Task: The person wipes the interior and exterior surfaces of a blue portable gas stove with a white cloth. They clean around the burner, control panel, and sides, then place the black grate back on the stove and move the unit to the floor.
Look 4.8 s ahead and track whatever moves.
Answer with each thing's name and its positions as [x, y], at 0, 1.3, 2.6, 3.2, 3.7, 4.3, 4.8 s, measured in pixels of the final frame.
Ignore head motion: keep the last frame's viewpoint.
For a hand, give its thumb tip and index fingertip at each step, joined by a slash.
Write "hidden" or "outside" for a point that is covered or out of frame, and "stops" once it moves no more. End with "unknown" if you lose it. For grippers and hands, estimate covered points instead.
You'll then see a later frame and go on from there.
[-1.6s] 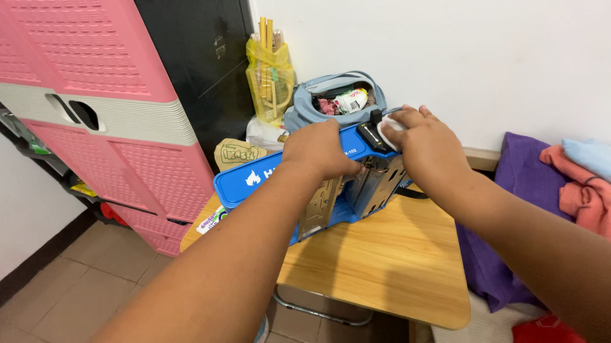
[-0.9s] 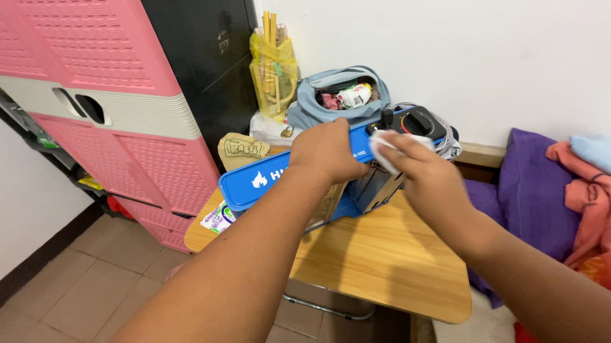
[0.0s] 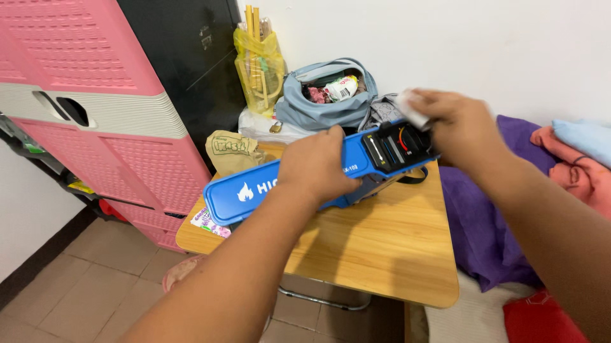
blue portable gas stove: [325, 176] [310, 229] [304, 227] [303, 226] [296, 218] [295, 226] [295, 226]
white cloth: [411, 108] [403, 227] [346, 179] [342, 167] [337, 283] [363, 234] [368, 238]
left hand: [356, 183]/[335, 148] [323, 276]/[335, 257] [306, 274]/[313, 257] [303, 279]/[313, 259] [298, 275]/[308, 257] [327, 235]/[327, 230] [361, 226]/[361, 212]
right hand: [435, 125]/[408, 100] [417, 238]/[399, 223] [358, 182]/[330, 179] [356, 163]/[335, 160] [363, 283]/[331, 286] [371, 236]/[358, 219] [379, 217]/[372, 221]

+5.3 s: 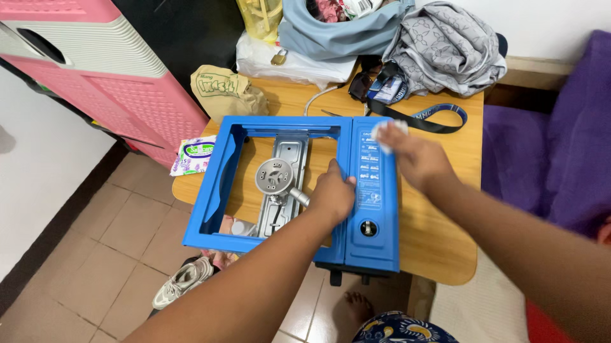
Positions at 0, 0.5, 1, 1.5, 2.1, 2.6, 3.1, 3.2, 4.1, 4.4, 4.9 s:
blue portable gas stove: [298, 191] [297, 192] [298, 193] [297, 195] [295, 196] [297, 193] [295, 195] [297, 195] [278, 154] [318, 121] [355, 127]
white cloth: [389, 133] [417, 133] [390, 128] [407, 139] [375, 130] [362, 123] [402, 151] [402, 151] hidden hidden hidden
left hand: [354, 178]/[333, 160] [377, 163]/[353, 170] [377, 169]/[348, 168] [375, 167]/[346, 166] [374, 167]/[346, 167] [374, 165]/[348, 166] [374, 152]/[364, 165] [372, 145]/[365, 164] [392, 111]/[346, 83] [456, 91]/[397, 47] [496, 112]/[438, 64]
right hand: [401, 150]/[379, 134] [437, 135]/[418, 122] [392, 151]/[370, 137] [413, 143]/[404, 134] [398, 136]/[370, 126] [376, 123]/[358, 121] [406, 153]/[394, 146] [404, 150]/[391, 144] [433, 87]/[389, 101] [517, 57]/[451, 64] [575, 58]/[510, 62]

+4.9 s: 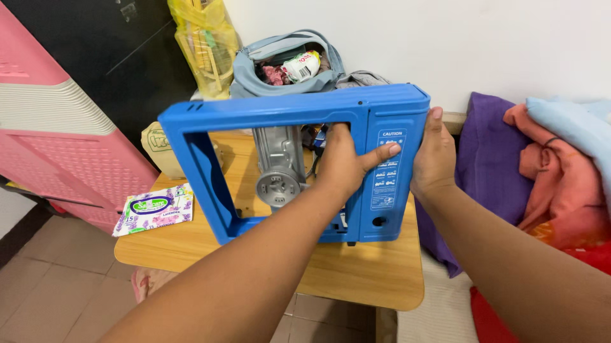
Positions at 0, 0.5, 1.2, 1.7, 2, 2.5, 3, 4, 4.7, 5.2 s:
blue portable gas stove: [298, 167] [296, 170] [298, 176] [300, 174] [296, 173] [299, 175] [303, 176] [305, 215] [312, 224] [316, 211]
white cloth: hidden hidden [386, 87] [219, 102] [142, 118] [260, 114] [426, 129] hidden hidden [415, 297]
left hand: [399, 149]/[356, 116] [390, 159]/[344, 117] [209, 163]/[192, 144] [205, 169]/[182, 145] [186, 168]/[183, 143] [206, 171]/[179, 144] [215, 176]/[190, 151] [211, 194]/[214, 204] [234, 200]/[233, 210] [243, 180]/[225, 178]
right hand: [442, 110]/[407, 113] [441, 96]/[407, 103] [395, 74]/[393, 77] [169, 150]/[194, 127] [103, 171]/[122, 132] [264, 116]/[271, 115] [435, 103]/[415, 122] [405, 190]/[386, 209] [397, 206]/[392, 226] [425, 266]/[409, 279]

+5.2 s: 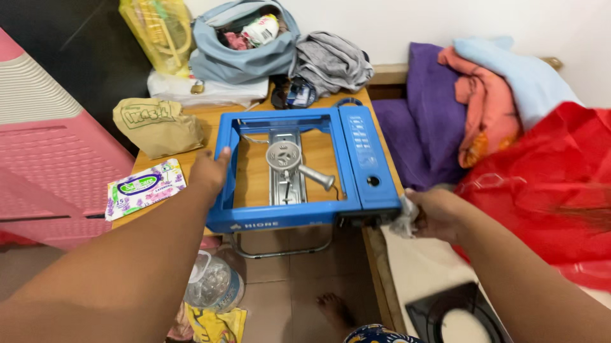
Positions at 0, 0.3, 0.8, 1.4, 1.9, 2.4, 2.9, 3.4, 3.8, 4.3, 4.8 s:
blue portable gas stove: [302, 170] [298, 173] [298, 173] [298, 173] [298, 173] [298, 173] [298, 173] [298, 173] [298, 173] [302, 176] [290, 178]
white cloth: [404, 217] [393, 223] [416, 267] [428, 295] [377, 315] [347, 258] hidden hidden hidden [215, 227] hidden
black square stove grate: [460, 322] [460, 322] [460, 322] outside [480, 337] [438, 204] [272, 180] [271, 168] [278, 170] [281, 169] [265, 174]
left hand: [229, 147]/[208, 151] [317, 162]/[306, 143] [413, 265]/[429, 255] [429, 280]/[428, 285] [392, 300]/[386, 289] [361, 223]/[337, 194] [213, 212]/[210, 213] [217, 203]/[214, 205] [207, 191]/[202, 201] [222, 180]/[214, 211] [206, 207]/[201, 221]
right hand: [408, 189]/[396, 204] [413, 210]/[397, 208] [435, 267]/[428, 254] outside outside [462, 257]/[469, 251] [311, 203]/[316, 195] [309, 194]/[314, 188] [334, 164]/[335, 153] [370, 147]/[369, 168] [354, 144]/[349, 163]

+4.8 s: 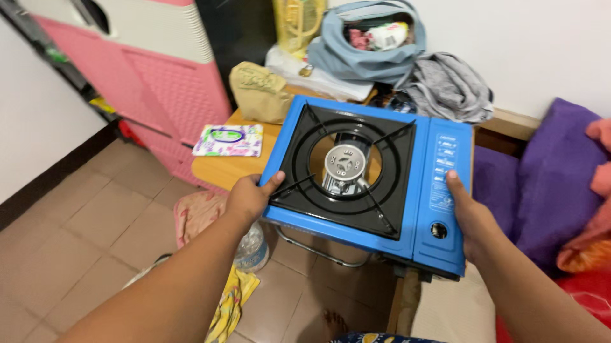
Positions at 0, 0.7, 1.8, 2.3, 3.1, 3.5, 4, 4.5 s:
blue portable gas stove: [367, 181] [127, 207] outside outside outside [44, 225] [79, 242] [80, 245]
black square stove grate: [345, 168] [95, 209] outside outside outside [32, 232] [68, 248] [71, 251]
left hand: [282, 174]/[270, 186] [17, 266]/[30, 283] outside outside outside [4, 262]/[7, 279] [48, 274]/[51, 286] [44, 282]/[38, 300]
right hand: [448, 174]/[431, 192] [194, 148]/[202, 172] outside outside outside/[14, 172] [67, 191]/[82, 202] [95, 209]/[109, 217] [102, 215]/[121, 219]

